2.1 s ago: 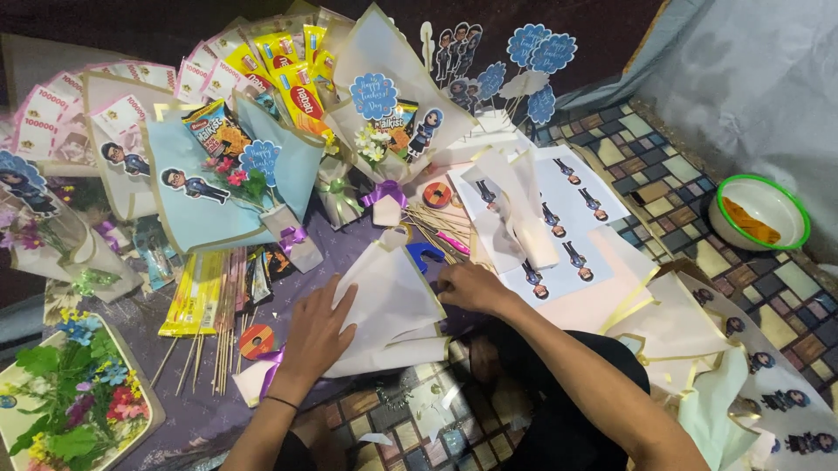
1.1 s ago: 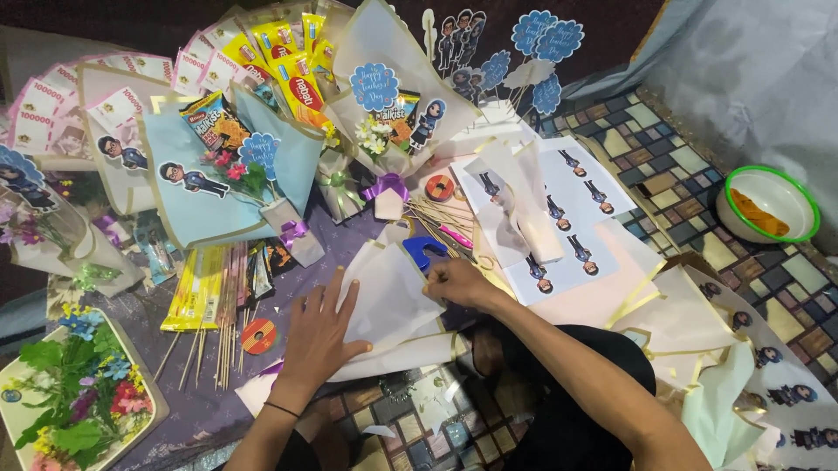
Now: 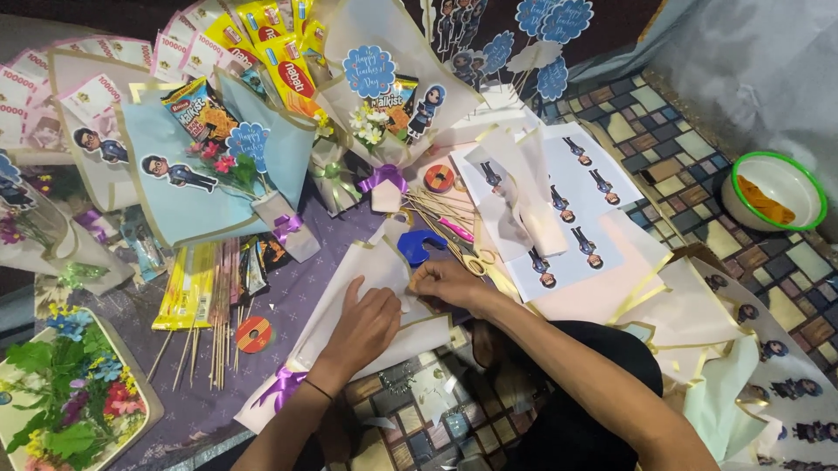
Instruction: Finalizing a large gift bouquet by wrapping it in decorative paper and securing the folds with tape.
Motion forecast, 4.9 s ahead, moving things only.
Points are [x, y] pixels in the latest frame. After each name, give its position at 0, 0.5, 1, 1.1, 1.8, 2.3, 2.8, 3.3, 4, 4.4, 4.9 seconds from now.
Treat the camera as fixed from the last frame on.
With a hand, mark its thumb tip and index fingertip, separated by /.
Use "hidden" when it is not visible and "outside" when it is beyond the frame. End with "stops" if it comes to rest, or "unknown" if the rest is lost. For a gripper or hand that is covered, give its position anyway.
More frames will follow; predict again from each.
left hand: [398, 312]/[394, 309] [404, 311]/[396, 299] [395, 299]/[392, 299] [395, 299]/[393, 300] [388, 315]/[408, 290] [402, 321]/[415, 295] [404, 323]/[417, 299] [406, 325]/[418, 299] [390, 311]/[398, 290] [354, 291]/[373, 263] [343, 283]/[360, 252]
right hand: [414, 289]/[415, 289] [415, 301]/[420, 300] [414, 299]/[419, 299] [414, 300]/[420, 299] [420, 296]/[428, 302] [424, 301]/[431, 302] [429, 295]/[434, 300] [420, 282]/[424, 283] [421, 307]/[419, 309] [415, 305]/[416, 307] [433, 262]/[431, 260]

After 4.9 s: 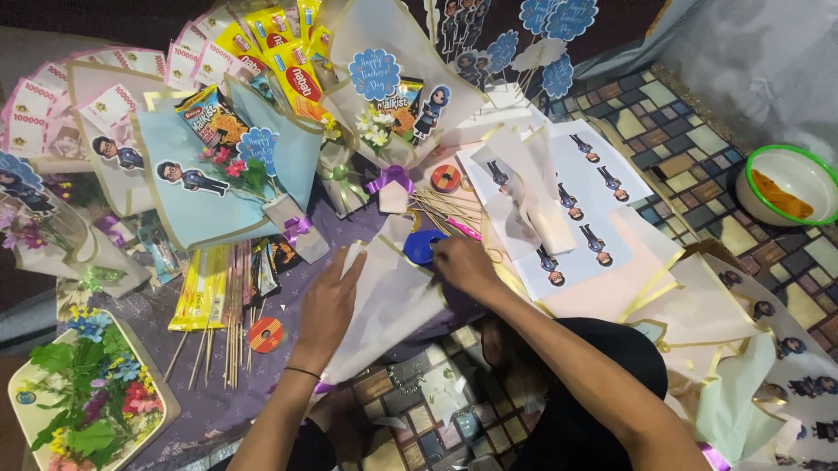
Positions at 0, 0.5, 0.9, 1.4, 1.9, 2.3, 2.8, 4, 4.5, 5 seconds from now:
white gold-edged bouquet wrap with purple bow: [371, 314] [371, 326] [366, 319] [381, 298] [381, 298] [381, 298] [381, 298] [381, 298] [384, 307] [372, 320]
blue tape dispenser: [423, 245] [422, 252] [430, 247] [453, 237] [451, 239] [452, 240] [450, 243] [452, 254] [446, 248] [446, 248]
left hand: [349, 283]/[366, 251] [369, 289]/[379, 268] [406, 285]/[421, 253] [431, 268]/[448, 229] [437, 261]/[445, 240] [435, 261]/[443, 229] [424, 262]/[444, 229] [419, 266]/[450, 236] [368, 278]/[374, 225] [359, 272]/[348, 255]
right hand: [438, 261]/[437, 259] [453, 255]/[441, 254] [455, 251]/[444, 251] [455, 256]/[453, 252] [456, 253]/[455, 251] [455, 266]/[455, 259] [465, 264]/[460, 250] [467, 243]/[457, 236] [427, 222]/[419, 194] [384, 264]/[379, 234]

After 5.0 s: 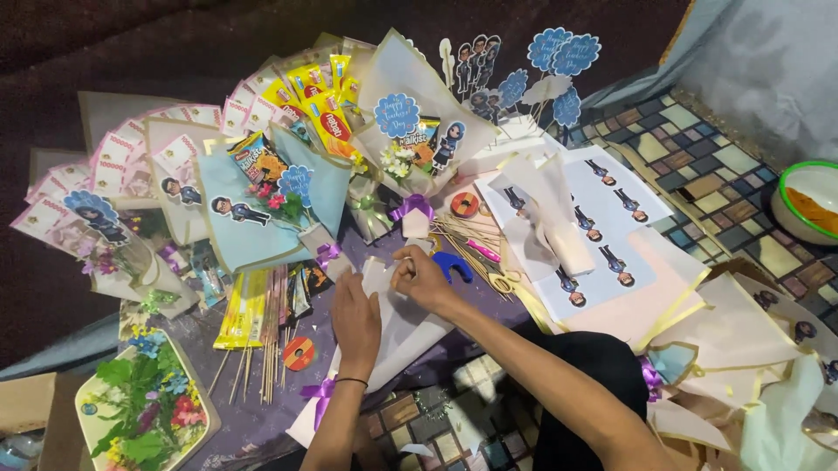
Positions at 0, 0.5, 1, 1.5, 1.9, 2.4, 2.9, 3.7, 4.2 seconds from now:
left hand: [374, 293]/[363, 277] [386, 288]/[360, 273] [383, 286]/[373, 277] [381, 288]/[376, 279] [382, 291]/[378, 282] [384, 291]/[382, 282] [384, 292]/[385, 281] [385, 289]/[383, 283] [362, 274]/[359, 272]
right hand: [397, 286]/[393, 258] [398, 284]/[404, 247] [394, 283]/[409, 243] [395, 281]/[412, 242] [393, 280]/[413, 242] [392, 280]/[414, 244] [392, 281]/[413, 242] [393, 280]/[391, 228] [397, 255]/[394, 216]

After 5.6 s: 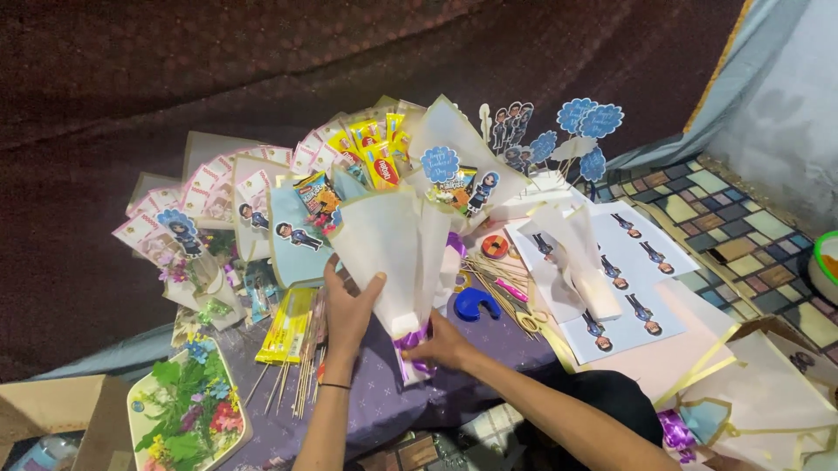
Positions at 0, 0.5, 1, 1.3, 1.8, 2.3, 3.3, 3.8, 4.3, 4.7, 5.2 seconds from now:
white gold-edged bouquet wrap with purple bow: [399, 275] [412, 262] [409, 257] [410, 256] [408, 255] [409, 255] [389, 248] [373, 261] [360, 286] [366, 282] [349, 290]
left hand: [387, 272]/[337, 254] [421, 337]/[410, 308] [425, 325]/[405, 302] [421, 327]/[403, 306] [427, 320]/[399, 300] [426, 324]/[405, 306] [400, 308]/[393, 292] [377, 291]/[363, 281] [331, 285]/[311, 286] [300, 277]/[264, 270] [360, 294]/[369, 297]
right hand: [404, 363]/[412, 321] [411, 345]/[418, 300] [415, 299]/[427, 270] [427, 274]/[435, 265] [428, 284]/[438, 287] [417, 281]/[424, 286] [401, 325]/[406, 307] [404, 345]/[407, 323] [412, 357]/[411, 330] [410, 353]/[416, 325] [407, 360]/[410, 326]

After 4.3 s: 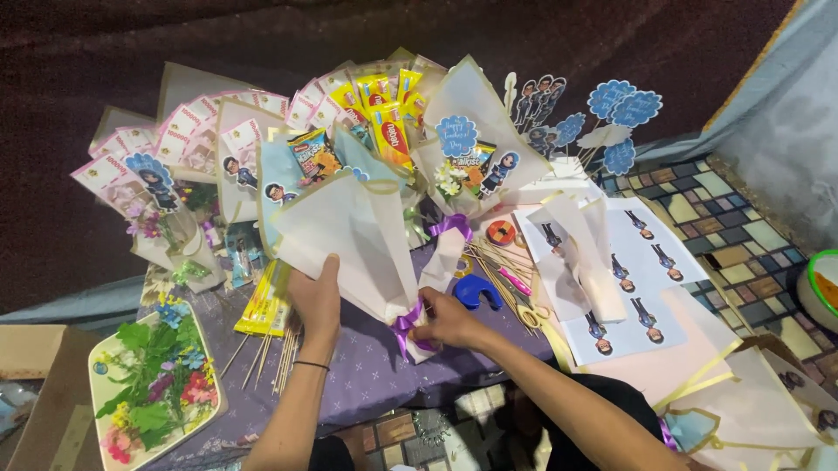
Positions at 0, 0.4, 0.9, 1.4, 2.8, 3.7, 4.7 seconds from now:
white gold-edged bouquet wrap with purple bow: [367, 259] [372, 254] [357, 264] [364, 254] [395, 241] [374, 223] [388, 217]
left hand: [338, 256]/[313, 253] [310, 247]/[271, 236] [374, 271]/[382, 275] [398, 316]/[402, 296] [424, 296]/[370, 269] [397, 323]/[392, 299] [403, 320]/[408, 297]
right hand: [415, 340]/[415, 310] [414, 335]/[420, 305] [411, 343]/[416, 306] [416, 323]/[424, 287] [414, 337]/[429, 297] [424, 302]/[427, 285] [426, 298]/[427, 295]

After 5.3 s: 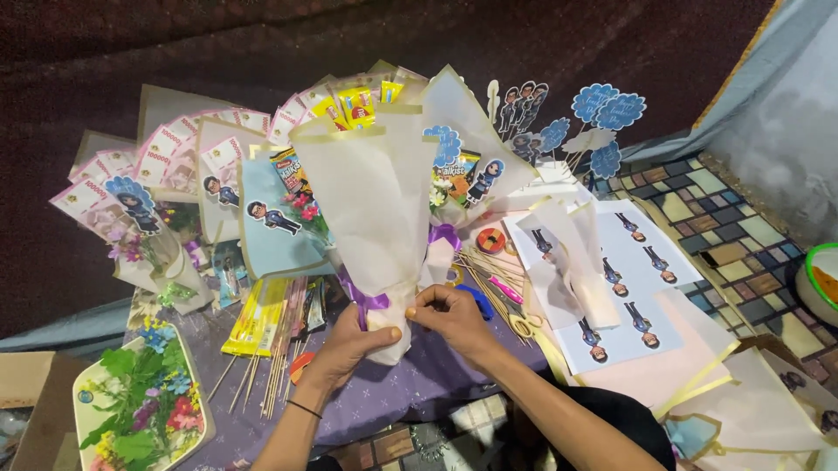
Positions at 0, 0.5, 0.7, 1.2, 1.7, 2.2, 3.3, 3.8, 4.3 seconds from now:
white gold-edged bouquet wrap with purple bow: [373, 229] [373, 227] [377, 227] [381, 228] [381, 232] [397, 239] [391, 239] [382, 232] [375, 232]
left hand: [393, 334]/[388, 312] [393, 338]/[389, 299] [390, 337]/[392, 309] [400, 333]/[394, 301] [394, 326]/[388, 302] [398, 333]/[392, 310] [410, 331]/[398, 310] [404, 323]/[394, 305] [389, 317]/[387, 309]
right hand: [411, 315]/[413, 314] [413, 319]/[414, 287] [412, 318]/[414, 294] [411, 320]/[417, 299] [414, 321]/[411, 299] [424, 300]/[430, 292] [410, 323]/[424, 326] [411, 322]/[421, 323] [472, 307]/[476, 298]

